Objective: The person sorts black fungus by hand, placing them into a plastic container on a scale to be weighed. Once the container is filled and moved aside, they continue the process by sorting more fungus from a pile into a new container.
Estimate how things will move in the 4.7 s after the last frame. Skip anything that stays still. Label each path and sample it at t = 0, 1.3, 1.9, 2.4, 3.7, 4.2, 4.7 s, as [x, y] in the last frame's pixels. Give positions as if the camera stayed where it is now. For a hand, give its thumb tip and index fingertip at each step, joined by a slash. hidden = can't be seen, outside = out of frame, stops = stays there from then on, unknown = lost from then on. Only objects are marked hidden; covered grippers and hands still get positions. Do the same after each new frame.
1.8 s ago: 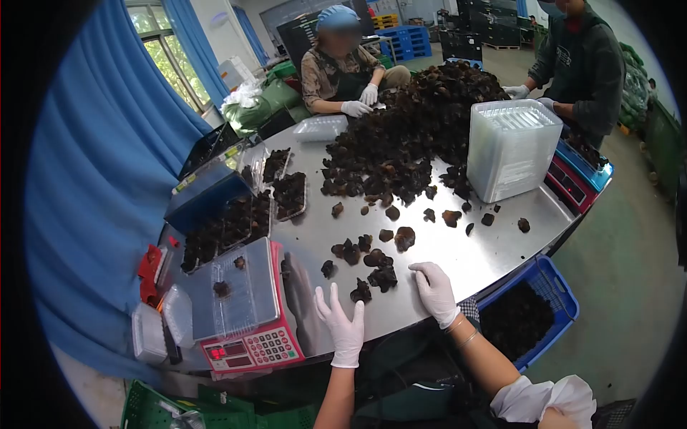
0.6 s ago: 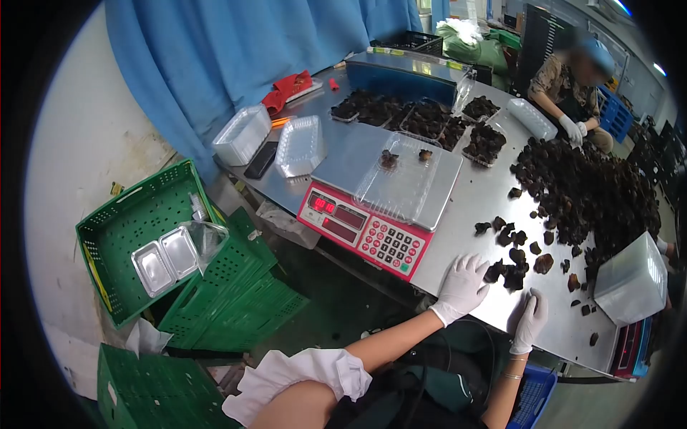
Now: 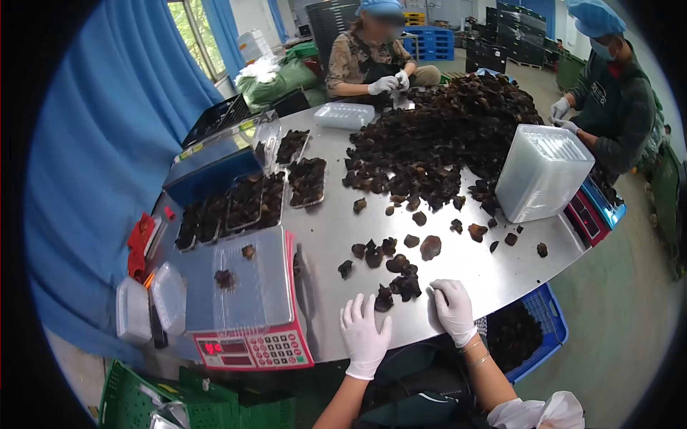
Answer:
large brown fungus piece: [430, 248] [430, 248] [430, 248] [430, 249] [539, 267] stops
dark brown fungus piece: [397, 264] [397, 264] [397, 264] [397, 264] [397, 264] [479, 246] [498, 255]
right hand: [436, 293]/[434, 287] [438, 293]/[432, 285] [436, 292]/[432, 283] [438, 244]/[435, 242] [415, 264]/[422, 255] [472, 257]/[480, 241] [432, 263]/[439, 242]

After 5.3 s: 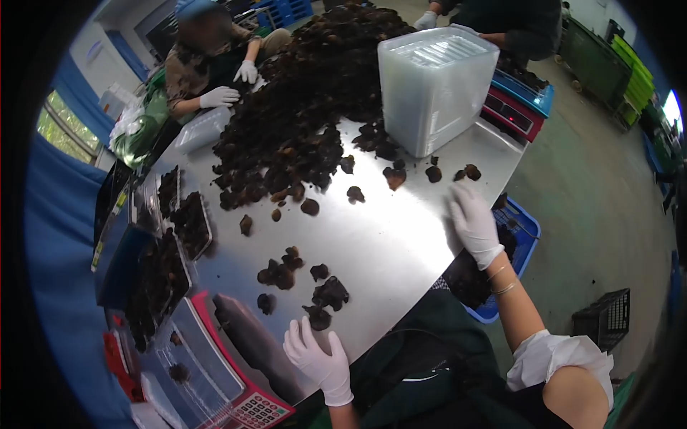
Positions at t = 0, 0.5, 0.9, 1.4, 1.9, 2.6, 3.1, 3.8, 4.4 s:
left hand: [332, 337]/[304, 321] [329, 338]/[304, 321] [330, 336]/[304, 321] [300, 317]/[263, 301] [288, 281]/[275, 266] [276, 283]/[263, 273] [264, 282]/[256, 273] [258, 282]/[251, 272] [249, 284]/[245, 274]
right hand: [450, 207]/[452, 190] [464, 166]/[467, 165] [520, 210]/[522, 200] [348, 207]/[342, 174] [312, 198]/[318, 189] [313, 236]/[296, 224] [306, 244]/[299, 244] [327, 237]/[326, 237] [436, 177]/[417, 164]

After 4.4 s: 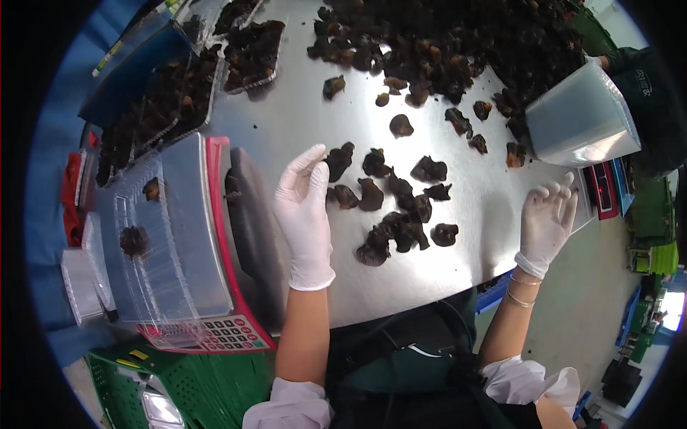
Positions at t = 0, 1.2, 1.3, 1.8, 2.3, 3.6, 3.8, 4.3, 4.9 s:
handful of black fungus: [393, 209] [385, 197] [375, 193] [375, 203] [375, 203] [375, 203] [375, 203] [388, 207] [385, 207]
round fungus piece: [400, 125] [400, 125] [400, 125] [400, 125] [400, 125] [391, 131] [405, 143] hidden hidden
curled black fungus piece: [428, 169] [428, 169] [428, 169] [428, 179] [396, 192] [396, 192] [396, 192] hidden hidden
left hand: [323, 164]/[321, 147] [335, 180]/[339, 155] [334, 177]/[334, 154] [328, 169]/[328, 152] [332, 172]/[328, 149] [303, 146]/[304, 134] [316, 146]/[317, 134] [352, 229]/[323, 189] [317, 251]/[317, 244]
right hand: [575, 201]/[569, 177] [385, 248]/[389, 205] [376, 252]/[368, 211] [443, 187]/[437, 168] [465, 204]/[462, 178] [402, 135]/[387, 113] [411, 147]/[393, 118] [427, 196]/[421, 165] [440, 204]/[430, 179]

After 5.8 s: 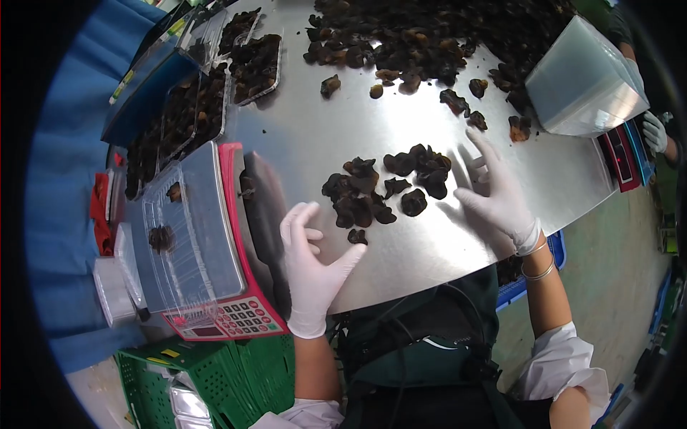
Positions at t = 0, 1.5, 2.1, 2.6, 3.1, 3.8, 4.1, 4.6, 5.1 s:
handful of black fungus: [378, 188] [167, 259] [177, 247] stops
left hand: [356, 248]/[317, 202] [173, 301]/[136, 266] [247, 330]/[228, 315] [359, 289]/[358, 271] [396, 262]/[361, 215] [377, 160]/[383, 149] [387, 158]/[392, 149] [386, 161]/[392, 148] [384, 158]/[379, 134]
right hand: [460, 191]/[468, 134] [139, 232]/[114, 229] [214, 216]/[211, 194] [242, 165]/[250, 160] [552, 251]/[552, 238] [443, 171]/[456, 131] [495, 144]/[492, 127] [419, 91]/[420, 77] [444, 126]/[449, 96]

